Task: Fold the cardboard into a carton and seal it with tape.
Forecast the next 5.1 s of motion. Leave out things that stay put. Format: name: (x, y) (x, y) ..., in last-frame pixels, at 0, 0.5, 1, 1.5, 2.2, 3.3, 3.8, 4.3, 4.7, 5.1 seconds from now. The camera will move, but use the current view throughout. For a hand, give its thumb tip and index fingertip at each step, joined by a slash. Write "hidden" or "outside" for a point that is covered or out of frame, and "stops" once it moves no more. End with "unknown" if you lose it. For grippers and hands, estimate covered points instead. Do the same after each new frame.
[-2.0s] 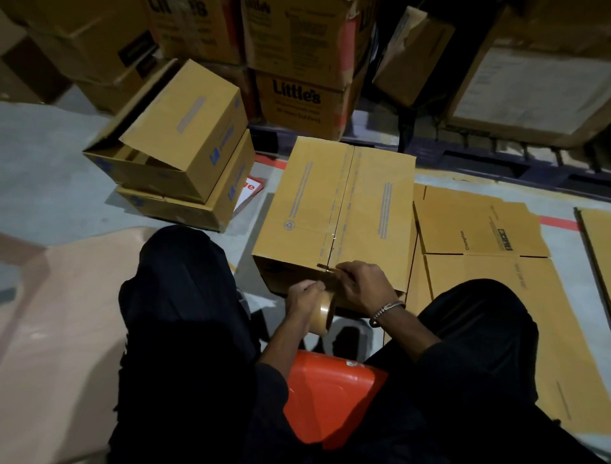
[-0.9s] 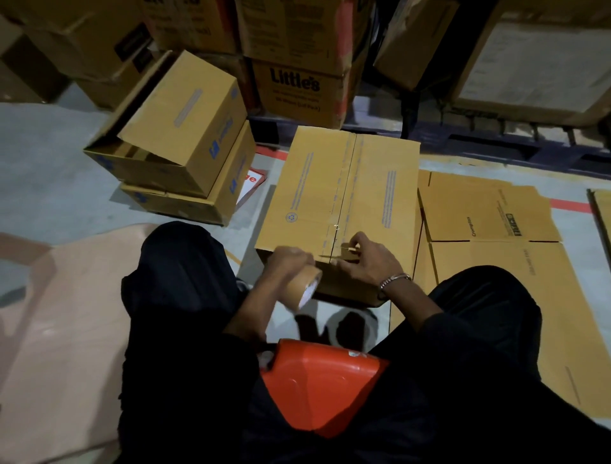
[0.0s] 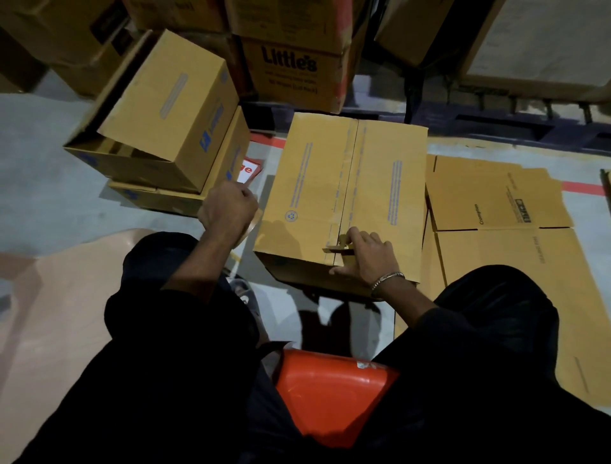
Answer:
roll of clear packing tape: (243, 226) (254, 225) (267, 223) (284, 225) (332, 261) (282, 242) (249, 243) (260, 248) (262, 247) (267, 248)
small knife with orange handle: (341, 250) (409, 241) (423, 206) (367, 199) (377, 202) stops
left hand: (248, 190)/(246, 194) (254, 204)/(250, 203) (269, 200)/(265, 199) (288, 200)/(292, 198) (349, 244)/(354, 242) (306, 243)/(274, 242) (270, 239)/(249, 240) (274, 235)/(256, 244) (275, 235)/(261, 240) (261, 249)/(258, 242)
right hand: (333, 276)/(350, 244) (400, 243)/(422, 257) (408, 218)/(423, 221) (372, 210)/(383, 181) (350, 247)/(356, 238) (448, 237)/(452, 232) unknown

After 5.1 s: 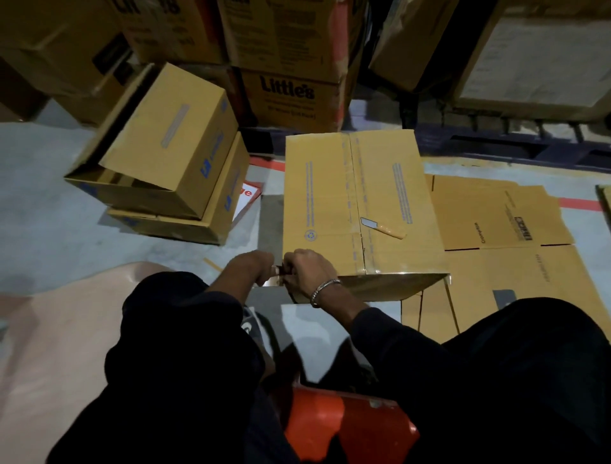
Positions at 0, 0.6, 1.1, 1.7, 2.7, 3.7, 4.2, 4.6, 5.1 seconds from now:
roll of clear packing tape: (270, 276) (268, 276) (265, 275) (260, 274) (237, 277) (230, 279) (231, 279) (212, 263) (217, 244)
small knife with orange handle: (381, 228) (381, 228) (381, 228) (381, 228) (371, 226) (267, 268) (266, 278) (274, 259) (278, 258)
left hand: (264, 277)/(261, 270) (277, 271)/(269, 268) (276, 269)/(270, 269) (266, 273)/(267, 260) (254, 268)/(259, 261) (255, 269)/(255, 272) (255, 269)/(255, 272) (236, 247)/(237, 252) (240, 219)/(242, 223)
right hand: (286, 277)/(291, 272) (396, 270)/(400, 271) (445, 272)/(446, 260) (421, 262)/(452, 260) (391, 241)/(387, 223) (269, 278)/(273, 273) (267, 290)/(272, 282) (280, 270)/(285, 271) (272, 270)/(293, 258)

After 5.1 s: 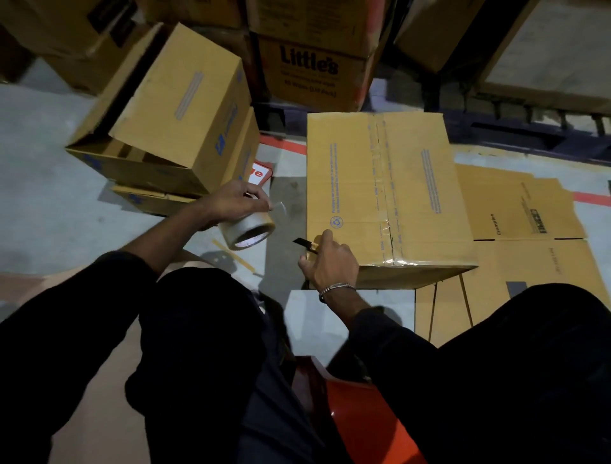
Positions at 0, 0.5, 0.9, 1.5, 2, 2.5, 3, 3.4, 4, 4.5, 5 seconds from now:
brown cardboard carton: (385, 199) (385, 200) (385, 201) (377, 204) (380, 249) (378, 240) stops
roll of clear packing tape: (247, 229) (285, 197) (275, 184) (287, 200) (288, 242) (325, 158) (377, 148) (380, 161) (398, 140) (313, 132) (291, 137)
small knife with orange handle: (308, 245) (309, 246) (377, 203) (458, 184) (470, 233) (416, 190) (398, 190) (408, 200) stops
left hand: (273, 202)/(273, 207) (298, 165)/(297, 168) (278, 170)/(279, 171) (286, 190)/(286, 181) (292, 230)/(287, 221) (326, 157)/(331, 141) (381, 139)/(391, 125) (386, 161)/(400, 145) (409, 135)/(402, 130) (338, 136)/(316, 137) (317, 129)/(287, 135)
right hand: (301, 257)/(323, 245) (320, 263)/(324, 240) (377, 213)/(375, 217) (461, 189)/(455, 197) (472, 240)/(469, 246) (422, 197)/(428, 195) (410, 169)/(419, 162) (398, 151)/(403, 145) (425, 140)/(423, 139) (481, 134)/(479, 133) (465, 144)/(466, 143)

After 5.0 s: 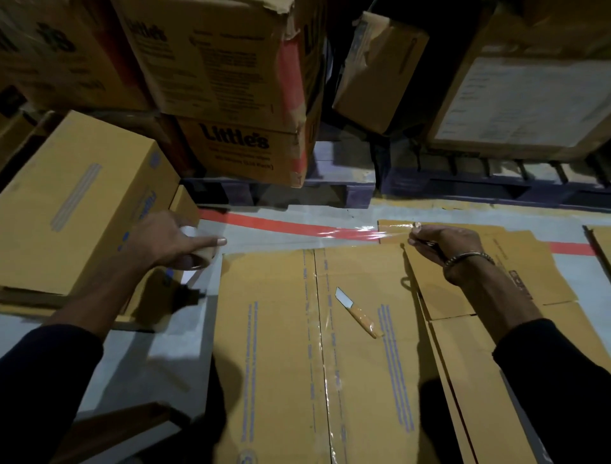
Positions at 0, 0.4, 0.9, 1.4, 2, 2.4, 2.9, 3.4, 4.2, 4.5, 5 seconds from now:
roll of clear packing tape: (191, 249) (188, 255) (200, 273) (201, 275) (201, 275) (199, 276) (197, 280) (178, 283) (176, 279) (175, 280) (171, 279)
small knife with orange handle: (357, 312) (357, 312) (357, 312) (357, 312) (357, 312) (357, 312) (357, 312) (351, 301) (229, 261) (202, 272) (202, 272)
left hand: (222, 239)/(192, 242) (217, 246)/(195, 241) (225, 252)/(206, 268) (219, 248)/(202, 272) (215, 248)/(202, 273) (208, 266)/(202, 275) (214, 269)/(214, 266) (198, 260)/(204, 264) (203, 262)/(202, 265) (201, 263)/(201, 264) (197, 265)/(202, 264)
right hand: (417, 234)/(418, 230) (418, 237)/(420, 234) (404, 251)/(405, 248) (352, 233)/(351, 223) (280, 251)/(285, 256) (373, 244)/(378, 253) (374, 242)/(383, 230) (350, 308)/(360, 290) (228, 270)/(226, 259) (199, 279)/(201, 278) (200, 278)/(202, 277)

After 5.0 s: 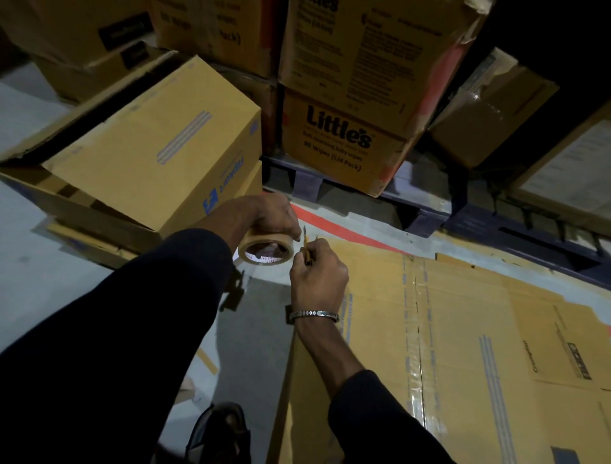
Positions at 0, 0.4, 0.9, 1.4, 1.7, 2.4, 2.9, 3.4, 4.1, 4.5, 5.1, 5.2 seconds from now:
roll of clear packing tape: (266, 247) (257, 245) (262, 238) (272, 225) (283, 209) (122, 331) outside outside outside stops
small knife with orange handle: (305, 249) (303, 275) (348, 224) (346, 221) (383, 286) (357, 294) outside outside outside stops
left hand: (302, 240)/(299, 241) (288, 238)/(286, 239) (289, 217)/(289, 218) (298, 198)/(290, 205) (324, 179)/(297, 181) (121, 319)/(120, 325) outside outside (383, 370)/(368, 298) (388, 334)/(379, 287) (379, 250)/(348, 244) (374, 245)/(343, 241)
right hand: (302, 255)/(306, 254) (301, 281)/(305, 282) (337, 226)/(343, 230) (301, 244)/(339, 229) (344, 295)/(368, 291) (309, 313)/(318, 287) outside outside (449, 374)/(448, 323) (438, 294)/(437, 284) (468, 260)/(465, 279) (479, 260)/(475, 276)

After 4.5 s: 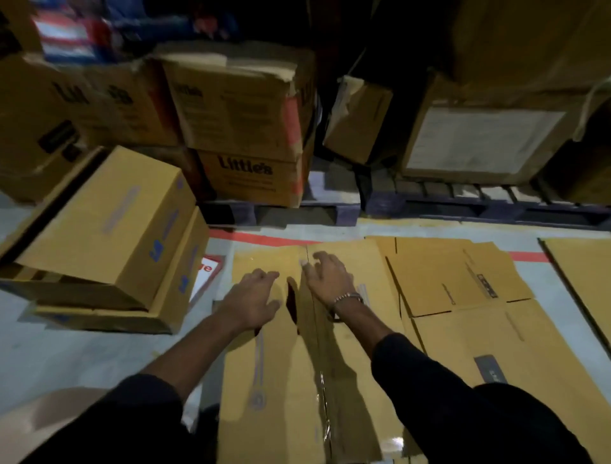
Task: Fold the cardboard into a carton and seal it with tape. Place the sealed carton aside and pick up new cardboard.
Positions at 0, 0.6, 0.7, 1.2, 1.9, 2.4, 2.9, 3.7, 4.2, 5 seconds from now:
brown cardboard carton: (316, 349) (316, 349) (316, 349) (312, 329) (313, 294) (308, 318) (310, 312) (307, 306) (304, 295) (291, 314)
left hand: (281, 302)/(275, 274) (276, 248)/(261, 250) (273, 245)/(257, 249) (234, 242)/(238, 260) (213, 284)/(216, 281) (210, 349)/(211, 341) (213, 348)/(206, 340) (246, 296)/(214, 304) (255, 350)/(227, 339) (281, 372)/(260, 338)
right hand: (307, 265)/(314, 259) (343, 236)/(352, 249) (350, 233)/(360, 246) (361, 227)/(371, 238) (396, 277)/(396, 278) (313, 333)/(353, 286) (305, 330)/(334, 279) (366, 264)/(382, 271) (361, 342)/(383, 325) (375, 340)/(391, 315)

